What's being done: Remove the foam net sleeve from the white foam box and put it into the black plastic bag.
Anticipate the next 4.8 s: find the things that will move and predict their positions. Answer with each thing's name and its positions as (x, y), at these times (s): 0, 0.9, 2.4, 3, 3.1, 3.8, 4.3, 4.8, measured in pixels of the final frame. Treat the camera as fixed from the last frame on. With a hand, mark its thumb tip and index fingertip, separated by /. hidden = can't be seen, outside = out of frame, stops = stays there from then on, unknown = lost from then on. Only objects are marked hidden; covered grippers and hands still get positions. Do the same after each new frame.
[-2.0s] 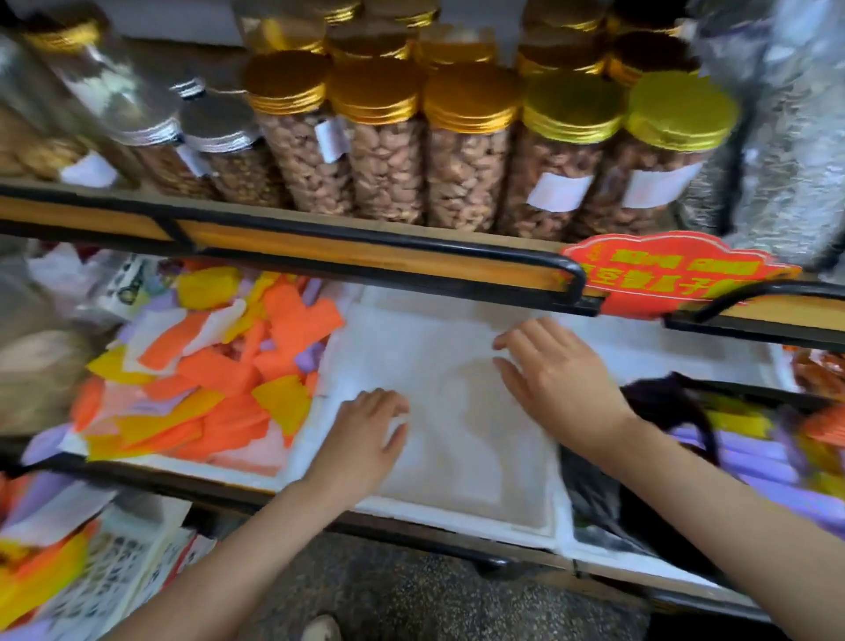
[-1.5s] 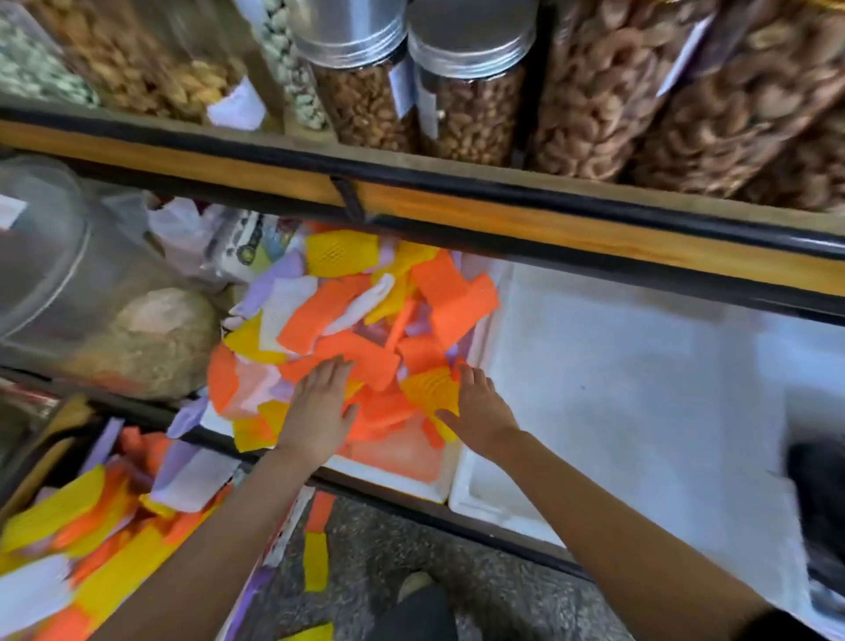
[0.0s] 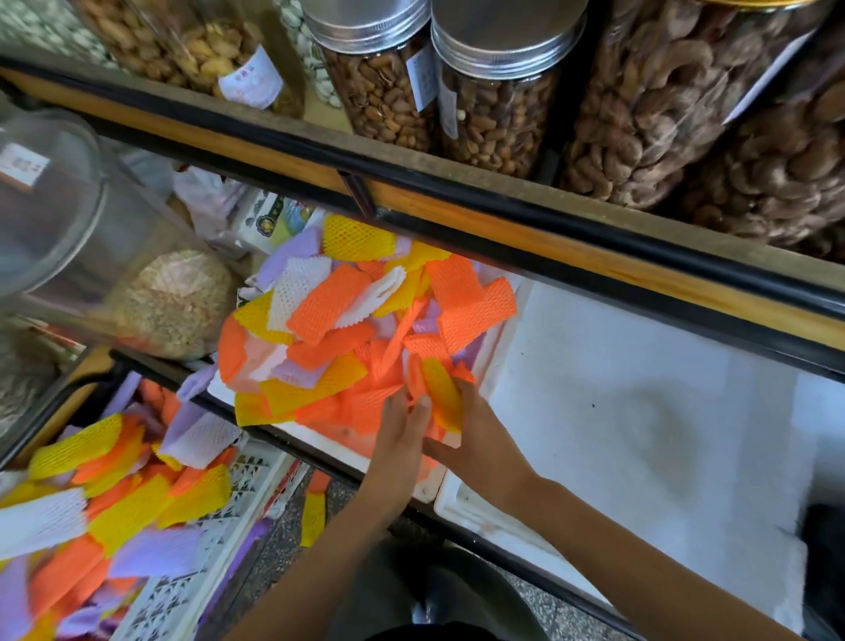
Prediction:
black plastic bag: (825, 568) (825, 568) (825, 568) (825, 568) (825, 568) (825, 568) (825, 568) outside
yellow foam net sleeve: (442, 393) (436, 386) (444, 399) (428, 400) (433, 407) (660, 617) outside hidden
orange foam net sleeve: (416, 377) (402, 393) (435, 388) (429, 377) (436, 381) (717, 565) hidden outside
orange foam net sleeve: (327, 303) (334, 305) (405, 386) (377, 443) (384, 451) (699, 556) outside outside
white foam net sleeve: (371, 296) (371, 296) (382, 317) (372, 391) (380, 398) (667, 574) hidden outside
white foam net sleeve: (298, 291) (298, 291) (298, 291) (314, 293) (320, 300) (621, 499) outside outside
left hand: (432, 393)/(440, 384) (325, 338)/(312, 305) (346, 347)/(346, 338) (303, 309)/(282, 272) (303, 308)/(278, 268) (603, 591)/(656, 537) outside outside
right hand: (413, 428)/(439, 374) (399, 390)/(441, 369) (395, 375)/(443, 386) (369, 391)/(427, 382) (375, 397)/(433, 391) (631, 567)/(667, 570) outside unknown

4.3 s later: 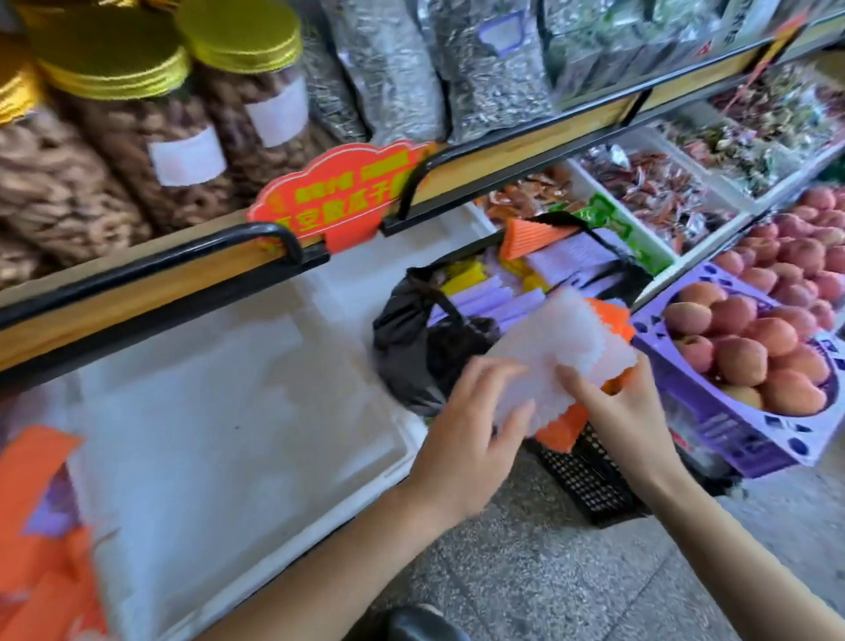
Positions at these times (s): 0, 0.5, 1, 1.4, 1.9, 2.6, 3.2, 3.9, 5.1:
black plastic bag: (482, 317) (488, 335) (499, 311) (488, 317) (458, 300) (337, 404) (365, 405) stops
yellow foam net sleeve: (425, 355) (570, 221) (429, 299) (190, 382) (190, 382) (190, 382) (190, 382) (190, 382) hidden
orange foam net sleeve: (613, 320) (556, 238) (428, 322) (215, 410) (215, 410) (215, 410) (215, 410) hidden hidden
orange foam net sleeve: (565, 426) (541, 237) (430, 330) (210, 423) (210, 423) (210, 423) (210, 423) hidden hidden
white foam net sleeve: (607, 357) (545, 263) (351, 368) (205, 446) (205, 446) (205, 446) (205, 446) hidden hidden
white foam net sleeve: (544, 354) (534, 261) (445, 345) (195, 487) (195, 487) (195, 487) (195, 487) hidden hidden
left hand: (531, 399)/(531, 369) (445, 279)/(456, 282) (386, 279)/(402, 284) (376, 286)/(389, 292) (301, 205)/(323, 221) (93, 423)/(107, 447) outside outside outside
right hand: (556, 365)/(589, 339) (534, 290)/(576, 228) (450, 337)/(440, 293) (526, 294)/(541, 245) (525, 159)/(534, 177) (335, 327)/(365, 296) outside outside outside

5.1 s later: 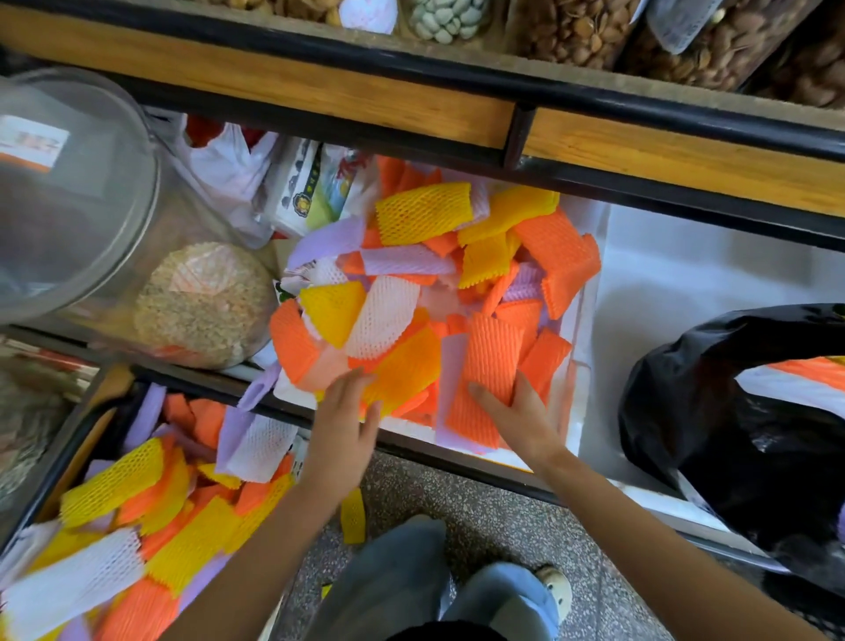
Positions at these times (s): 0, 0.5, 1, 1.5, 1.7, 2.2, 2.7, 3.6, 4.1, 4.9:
orange foam net sleeve: (485, 377) (491, 414) (508, 499) (449, 582) (412, 576) (398, 515) (396, 501) (406, 467) (407, 461) (398, 487)
purple foam net sleeve: (452, 394) (465, 441) (473, 516) (402, 584) (417, 565) (436, 542) (432, 519) (427, 491) (426, 485) (423, 521)
long yellow foam net sleeve: hidden (336, 407) (363, 511) (433, 629) (407, 622) (403, 542) (398, 522) (406, 486) (405, 480) (396, 512)
yellow foam net sleeve: hidden (352, 596) (352, 596) (352, 596) (352, 596) (352, 596) (351, 591) (362, 511) (363, 486) (383, 530)
yellow foam net sleeve: (353, 515) (353, 515) (353, 515) (353, 515) (353, 515) (353, 515) (353, 515) (348, 505) (357, 476) (366, 524)
orange foam net sleeve: (353, 469) (353, 469) (353, 469) (353, 469) (353, 469) (353, 469) (353, 469) (353, 469) (356, 463) (352, 513)
left hand: (373, 400)/(366, 378) (322, 405)/(316, 406) (367, 575)/(345, 567) outside outside/(431, 640) (380, 593)/(376, 574) (360, 590)/(350, 569) (359, 514)/(341, 509) (362, 482)/(349, 469) (377, 520)/(359, 522)
right hand: (471, 384)/(488, 373) (478, 417)/(498, 402) (493, 512)/(507, 480) (431, 633)/(426, 611) (406, 626)/(411, 590) (403, 539)/(405, 512) (399, 522)/(401, 503) (408, 485)/(413, 469) (405, 480)/(411, 461) (395, 515)/(401, 486)

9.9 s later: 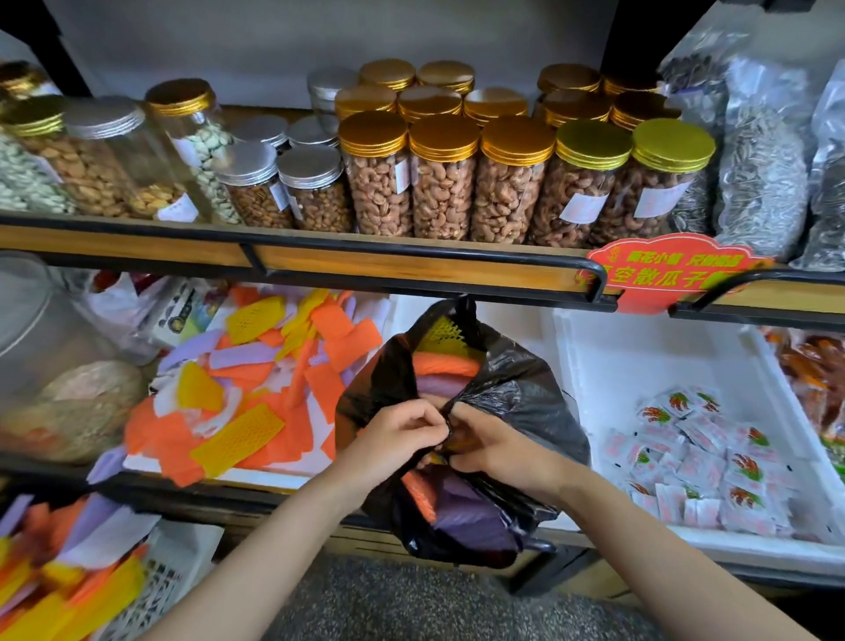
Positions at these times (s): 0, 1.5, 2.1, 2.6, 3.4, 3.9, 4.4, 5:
black plastic bag: (459, 436) (396, 447) outside outside outside (292, 634) outside outside
yellow foam net sleeve: hidden hidden hidden (92, 612) (92, 612) (92, 612) (92, 612) (32, 607)
small orange foam net sleeve: hidden hidden hidden hidden (93, 587) (93, 587) (93, 587) (46, 574)
white foam net sleeve: (110, 540) (110, 540) (110, 540) (110, 540) (110, 540) (110, 540) (110, 540) (99, 558)
left hand: (449, 428)/(445, 437) (335, 346)/(338, 372) (101, 600)/(118, 607) outside outside outside outside outside
right hand: (448, 466)/(415, 404) (431, 367)/(401, 360) (113, 629)/(98, 638) outside outside (208, 623)/(204, 609) (113, 620)/(82, 573) (66, 585)/(59, 567)

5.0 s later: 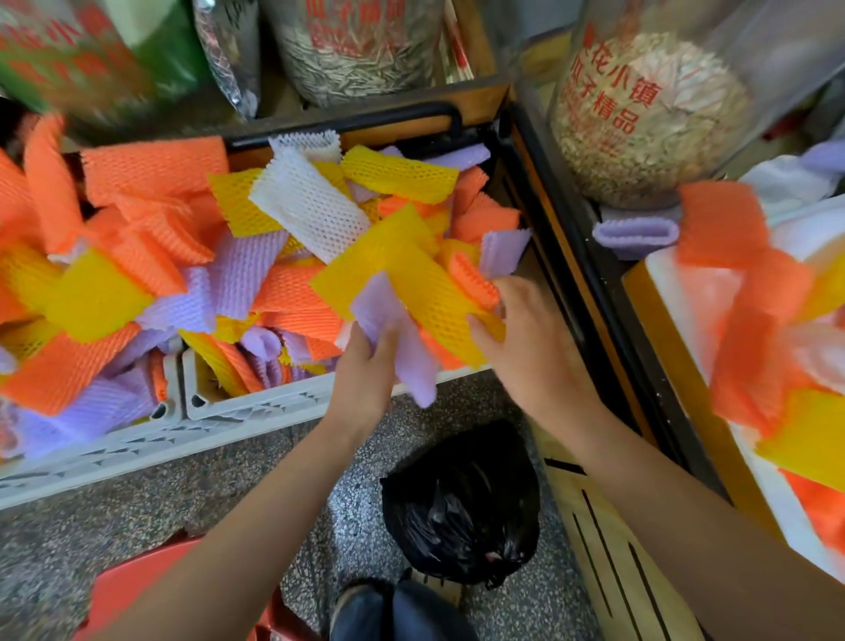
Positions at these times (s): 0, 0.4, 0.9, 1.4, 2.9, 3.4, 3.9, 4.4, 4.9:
purple foam net sleeve: (393, 337) (402, 325) (407, 417) (473, 504) outside outside outside outside outside
yellow foam net sleeve: (442, 304) (441, 325) (454, 468) (519, 606) outside outside outside outside outside
small orange foam net sleeve: (473, 282) (438, 346) (442, 478) (483, 564) outside hidden hidden hidden hidden
white foam net sleeve: (514, 326) (522, 364) (533, 509) (547, 601) outside outside outside outside outside
left hand: (395, 320)/(396, 312) (472, 346)/(472, 340) (451, 463)/(459, 454) (451, 488)/(539, 505) outside outside outside outside outside
right hand: (471, 315)/(481, 285) (459, 408)/(463, 355) (535, 482)/(546, 458) (544, 602)/(564, 523) outside outside outside outside outside

